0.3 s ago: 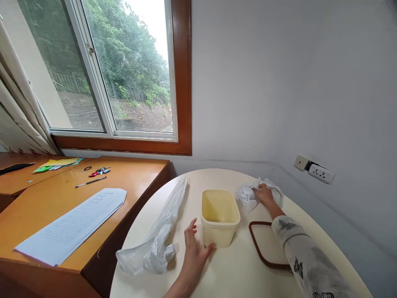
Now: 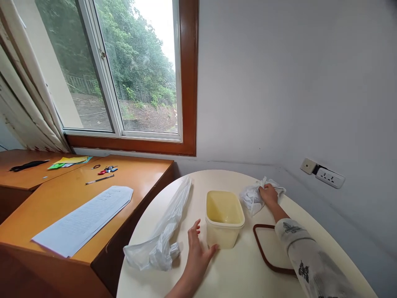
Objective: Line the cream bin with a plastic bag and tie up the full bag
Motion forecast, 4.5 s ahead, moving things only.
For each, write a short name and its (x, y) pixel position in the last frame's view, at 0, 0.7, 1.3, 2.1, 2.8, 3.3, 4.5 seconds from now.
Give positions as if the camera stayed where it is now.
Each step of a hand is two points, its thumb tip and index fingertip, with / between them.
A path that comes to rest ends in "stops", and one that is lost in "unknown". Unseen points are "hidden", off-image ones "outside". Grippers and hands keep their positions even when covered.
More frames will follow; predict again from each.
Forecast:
white plastic bag with crumpled paper: (257, 196) (272, 192) outside outside outside outside outside
left hand: (214, 242)/(200, 221) (213, 256)/(204, 238) (252, 276)/(249, 260) (249, 276)/(249, 280) (242, 265)/(238, 267) (242, 269)/(238, 270) (233, 266)/(231, 267)
right hand: (261, 187)/(262, 187) (275, 175)/(276, 168) (273, 267)/(273, 270) (250, 266)/(250, 266) (245, 267)/(251, 281) (244, 263)/(245, 275) (234, 279)/(237, 265)

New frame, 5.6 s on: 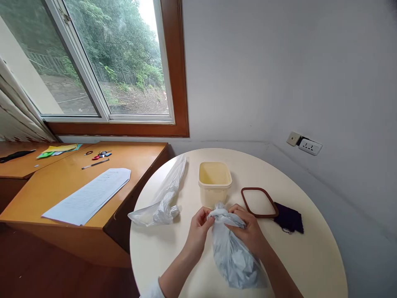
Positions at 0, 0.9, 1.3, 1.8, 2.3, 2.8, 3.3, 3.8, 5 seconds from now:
white plastic bag with crumpled paper: (233, 251) (232, 242) (231, 239) (230, 250) (232, 240) (207, 219) (209, 224) (210, 224) (197, 168)
left hand: (217, 215)/(214, 219) (216, 210)/(216, 216) (209, 212)/(216, 216) (222, 215)/(230, 220) (219, 207)/(228, 197) (229, 183)/(226, 183) (232, 180)/(230, 180) (242, 191)/(239, 182) (209, 146)/(208, 143)
right hand: (225, 222)/(232, 227) (248, 204)/(244, 197) (247, 198)/(246, 190) (240, 223)/(241, 224) (233, 221)/(237, 226) (236, 239)/(226, 221) (247, 214)/(239, 197) (233, 235)/(229, 191) (214, 161)/(210, 149)

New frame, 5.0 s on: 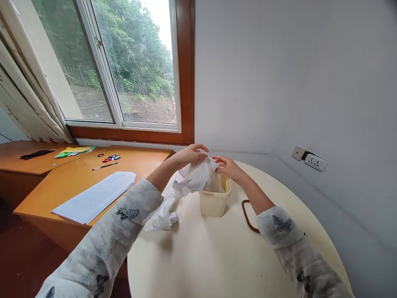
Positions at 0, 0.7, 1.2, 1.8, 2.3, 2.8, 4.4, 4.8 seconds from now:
white plastic bag with crumpled paper: (198, 176) (198, 187) (196, 185) (197, 179) (204, 171) (209, 173) (210, 202) (212, 195)
left hand: (211, 156)/(210, 153) (196, 206)/(198, 171) (191, 192)/(194, 177) (205, 167)/(204, 150) (186, 156)/(185, 157) (190, 156)/(196, 160) (198, 194)/(186, 166) (193, 182)/(190, 161)
right hand: (215, 170)/(212, 159) (210, 190)/(205, 185) (212, 187)/(210, 187) (201, 171)/(203, 166) (239, 146)/(239, 150) (247, 143)/(249, 132) (227, 205)/(230, 185) (240, 177)/(238, 180)

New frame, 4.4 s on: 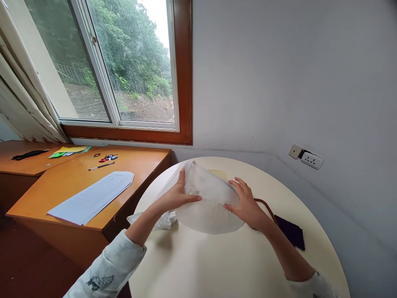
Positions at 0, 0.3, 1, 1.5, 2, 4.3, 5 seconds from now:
white plastic bag with crumpled paper: (210, 201) (212, 193) (213, 194) (211, 197) (214, 202) (217, 216) (219, 218)
cream plastic bin: (215, 195) (215, 195) (215, 195) (215, 195) (215, 195) (217, 205) (221, 207)
left hand: (198, 193)/(185, 165) (193, 181)/(189, 161) unknown
right hand: (227, 204)/(229, 183) (239, 176)/(237, 179) (231, 179)/(233, 177) (233, 179)/(233, 178) (228, 201)/(237, 209) (230, 192)/(223, 190) (243, 184)/(232, 178)

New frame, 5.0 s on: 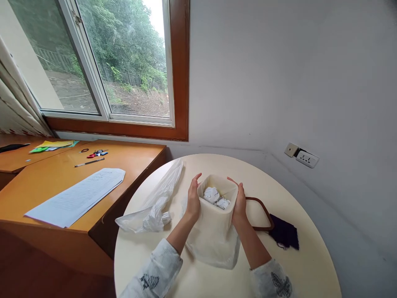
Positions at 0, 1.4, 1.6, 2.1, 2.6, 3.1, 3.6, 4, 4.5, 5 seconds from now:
brown square bin rim: (256, 214) (256, 214) (256, 214) (251, 204) (235, 182) (214, 187) (216, 187) (216, 188) (212, 191) (203, 212)
left hand: (196, 179)/(202, 174) (213, 216)/(188, 186) (211, 213)/(188, 185) (205, 211)/(201, 195) (185, 201)/(188, 196) (193, 196)/(191, 182) (198, 197)/(194, 182) (197, 198)/(193, 182) (197, 206)/(201, 193) (191, 202)/(203, 198)
right hand: (240, 184)/(228, 177) (242, 210)/(238, 204) (242, 222)/(241, 215) (251, 214)/(248, 214) (246, 211)/(242, 205) (233, 217)/(224, 210) (233, 216)/(227, 210) (232, 216)/(227, 211) (211, 224)/(209, 220) (222, 199)/(216, 188)

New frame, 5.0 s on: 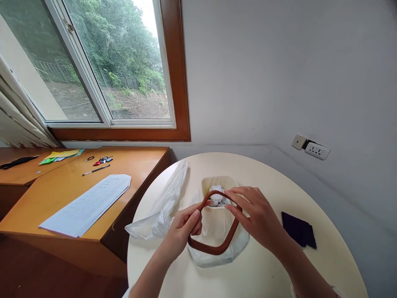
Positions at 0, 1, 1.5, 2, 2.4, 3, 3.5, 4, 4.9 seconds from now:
brown square bin rim: (214, 222) (220, 193) (220, 188) (222, 191) stops
left hand: (200, 209)/(211, 203) (214, 218)/(195, 176) (214, 206)/(200, 176) (211, 207)/(200, 181) (206, 199)/(204, 181) stops
right hand: (232, 203)/(225, 192) (239, 186)/(236, 182) (238, 184)/(234, 184) (240, 186)/(235, 188) (241, 186)/(236, 190) (243, 186)/(238, 188) (244, 186)/(237, 178) (246, 187)/(237, 177) (243, 189)/(240, 178)

